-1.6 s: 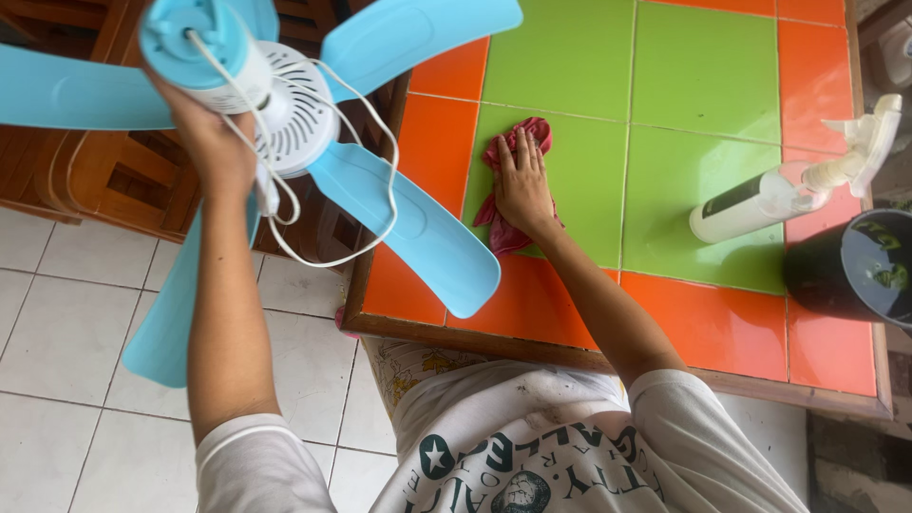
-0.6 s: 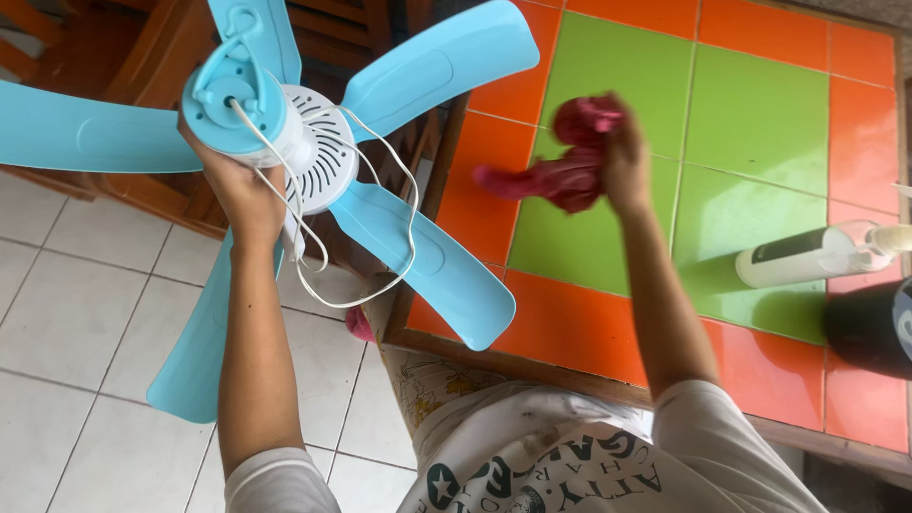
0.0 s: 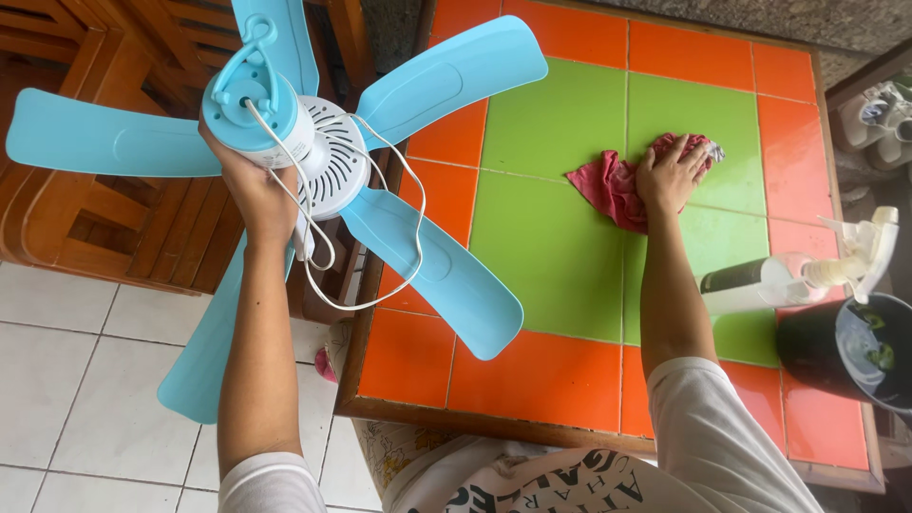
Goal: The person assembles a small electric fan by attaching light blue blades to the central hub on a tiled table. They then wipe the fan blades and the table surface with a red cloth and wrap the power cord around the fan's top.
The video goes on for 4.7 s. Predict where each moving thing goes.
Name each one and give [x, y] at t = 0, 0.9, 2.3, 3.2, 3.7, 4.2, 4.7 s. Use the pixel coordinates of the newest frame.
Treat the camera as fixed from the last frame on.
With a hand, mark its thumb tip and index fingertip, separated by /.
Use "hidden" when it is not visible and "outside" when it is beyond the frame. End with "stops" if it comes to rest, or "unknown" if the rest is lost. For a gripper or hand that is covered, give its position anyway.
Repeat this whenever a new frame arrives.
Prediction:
light blue and white electric fan: [309, 154] [246, 138] [268, 115] [329, 189] [407, 204] [351, 185] [366, 185]
red cloth: [627, 182] [358, 161] [486, 45] [520, 294] [689, 267] [506, 267] [656, 216]
white power cord with switch and plug: [319, 254] [274, 246] [296, 218] [328, 295] [378, 312] [339, 313] [348, 299]
left hand: [293, 142]/[214, 101] [222, 137]/[125, 103] [253, 110]/[176, 76] [318, 192]/[232, 161] [396, 210]/[328, 172] [340, 191]/[268, 161] [356, 186]/[280, 146]
right hand: [651, 150]/[690, 133] [374, 161]/[343, 135] [487, 40]/[475, 14] [503, 322]/[477, 298] [668, 300]/[669, 267] [471, 316]/[478, 265] [669, 195]/[673, 167]

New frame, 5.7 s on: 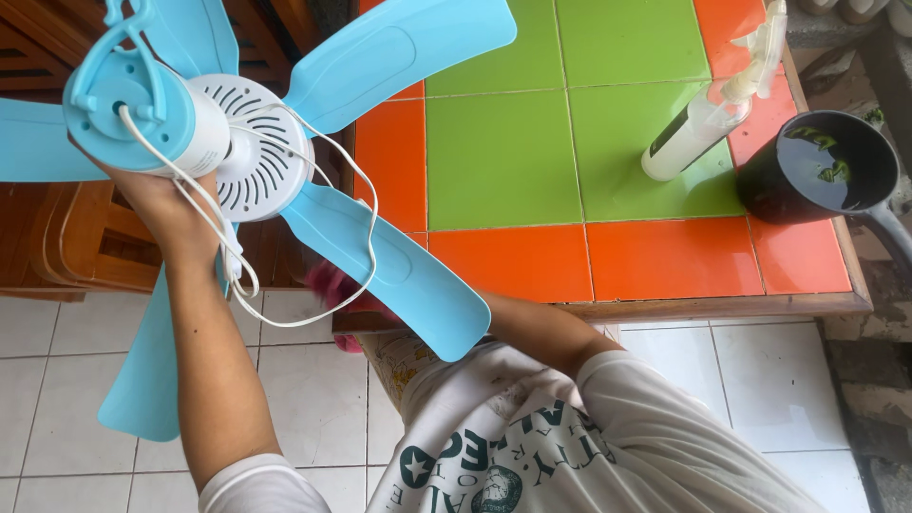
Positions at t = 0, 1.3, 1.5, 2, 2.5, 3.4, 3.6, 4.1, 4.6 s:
light blue and white electric fan: [232, 148] [499, 124] [503, 122] [497, 115] stops
red cloth: [336, 285] [823, 236] [843, 259] [885, 368] outside [863, 329] outside [838, 375] outside
white power cord with switch and plug: [242, 274] [492, 186] [500, 180] stops
left hand: [213, 150]/[103, 119] [510, 110]/[484, 47] [482, 124]/[489, 37] [800, 340]/[864, 323] [853, 376]/[903, 290] [843, 247]/[840, 260] [886, 229]/[892, 236] [732, 236]/[748, 197] [761, 320]/[799, 284]
right hand: [381, 235]/[351, 223] [858, 227]/[854, 230] [878, 251]/[872, 254] outside outside outside [786, 359]/[799, 320] outside outside

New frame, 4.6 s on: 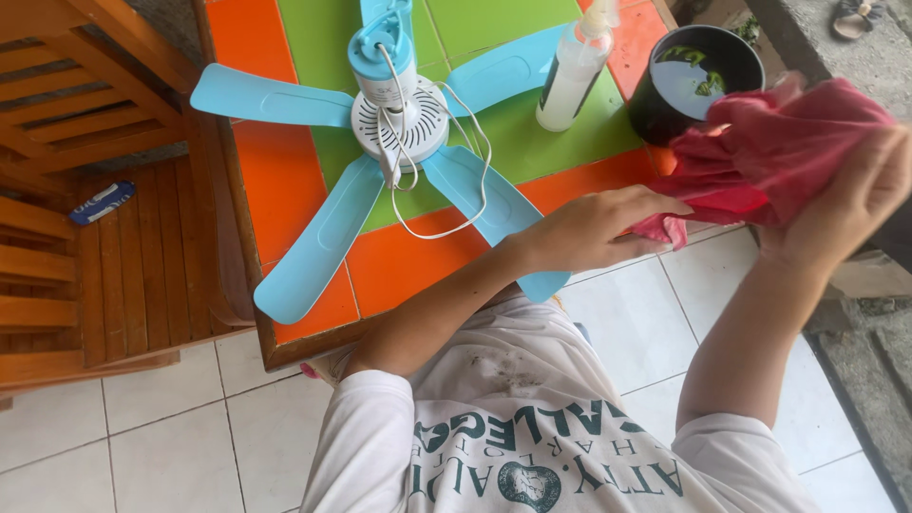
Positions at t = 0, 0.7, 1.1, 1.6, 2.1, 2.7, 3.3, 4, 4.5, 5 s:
red cloth: [762, 160] [496, 166] [517, 88] [489, 100] [395, 113] stops
white power cord with switch and plug: [402, 174] [395, 183] [392, 164] [386, 157] [361, 147] [341, 161] [328, 146] [325, 107] [282, 93] [307, 82]
left hand: [660, 250]/[684, 210] [408, 194]/[383, 172] [402, 183]/[384, 162] [386, 175]/[380, 170] [338, 143]/[355, 139] [307, 145]/[326, 144] [282, 131]/[307, 126] [298, 141]/[312, 134] [282, 141]/[264, 130] [326, 104]/[320, 90]
right hand: [886, 136]/[841, 135] [499, 138]/[516, 122] [464, 162]/[462, 147] [527, 82]/[537, 68] [396, 166]/[374, 134] [400, 96]/[387, 93] [438, 108]/[435, 92] outside outside outside

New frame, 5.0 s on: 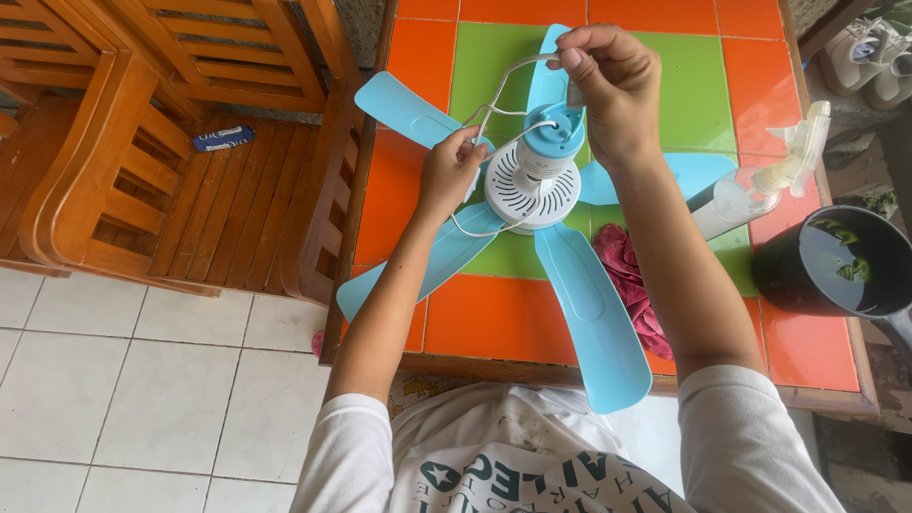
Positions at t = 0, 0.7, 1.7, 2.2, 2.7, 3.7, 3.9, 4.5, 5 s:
white power cord with switch and plug: [484, 128] [448, 176] [475, 198] [525, 177] [518, 268] [540, 225] [547, 213] [481, 219] [503, 234]
left hand: [485, 148]/[481, 132] [395, 153]/[413, 159] [421, 179]/[428, 170] [423, 192]/[463, 177] [416, 172]/[446, 163] [500, 245]/[518, 282] [525, 241]/[548, 259] [429, 163]/[464, 146] [461, 203]/[520, 228]
right hand: [564, 54]/[564, 45] [511, 76]/[501, 52] [510, 208]/[505, 199] [590, 168]/[595, 164] [581, 285]/[557, 246] [581, 190]/[571, 200] [572, 163]/[563, 156] [503, 254]/[498, 240] [524, 278]/[516, 246]

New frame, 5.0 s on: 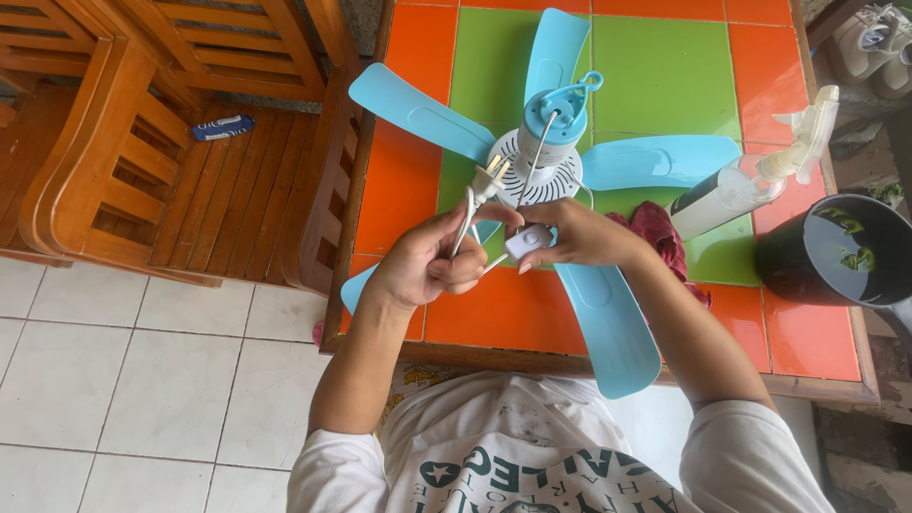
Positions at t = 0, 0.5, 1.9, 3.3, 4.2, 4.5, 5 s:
white power cord with switch and plug: [499, 228] [519, 217] [457, 223] [459, 178] [549, 155] [557, 158] [578, 143]
left hand: [455, 197]/[515, 221] [519, 247]/[538, 252] [399, 179]/[450, 195] [429, 149]/[452, 150] [567, 180]/[559, 207] [560, 191]/[551, 204] [576, 187]/[556, 179]
right hand: [521, 272]/[512, 239] [527, 192]/[517, 175] [512, 238]/[507, 230] [548, 186]/[542, 171] [597, 223]/[553, 109] [572, 218]/[563, 135] [587, 184]/[571, 109]

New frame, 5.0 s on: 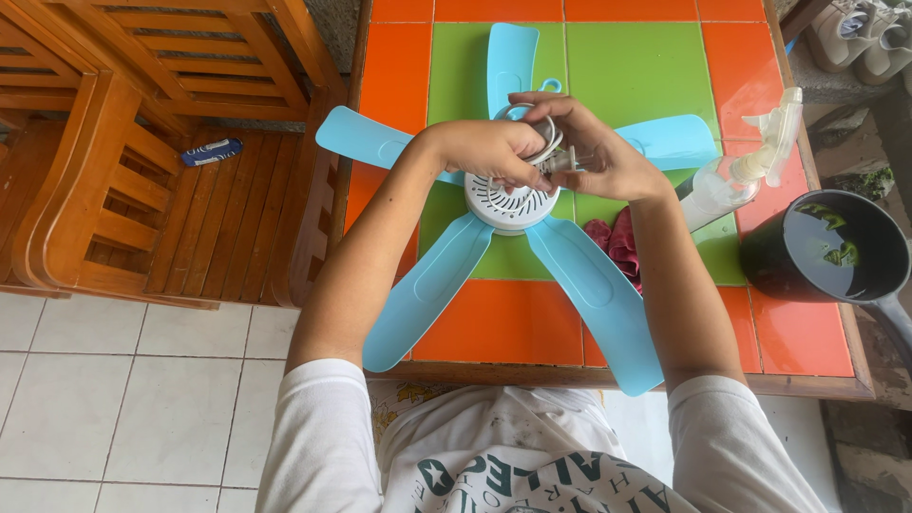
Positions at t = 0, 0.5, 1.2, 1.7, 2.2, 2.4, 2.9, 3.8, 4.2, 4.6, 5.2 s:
white power cord with switch and plug: [544, 145] [519, 93] [560, 82] [557, 76] [542, 77] [543, 76] [536, 92] [536, 124] [542, 131] [543, 129] [550, 136]
left hand: [547, 189]/[529, 182] [550, 133]/[547, 124] [539, 51]/[530, 10] [503, 42]/[549, 87] [523, 87]/[527, 56] [525, 93]/[525, 56] [521, 86]/[504, 61] [521, 98]/[513, 61] [562, 158]/[533, 98] [573, 146]/[535, 89] [557, 138]/[538, 112]
right hand: [554, 185]/[533, 113] [561, 115]/[567, 84] [586, 83]/[574, 59] [580, 79]/[574, 58] [580, 70]/[565, 56] [579, 67]/[563, 54] [566, 91]/[561, 65] [553, 79]/[554, 84] [563, 91]/[560, 93] [560, 97]/[561, 96] [552, 85]/[563, 84]

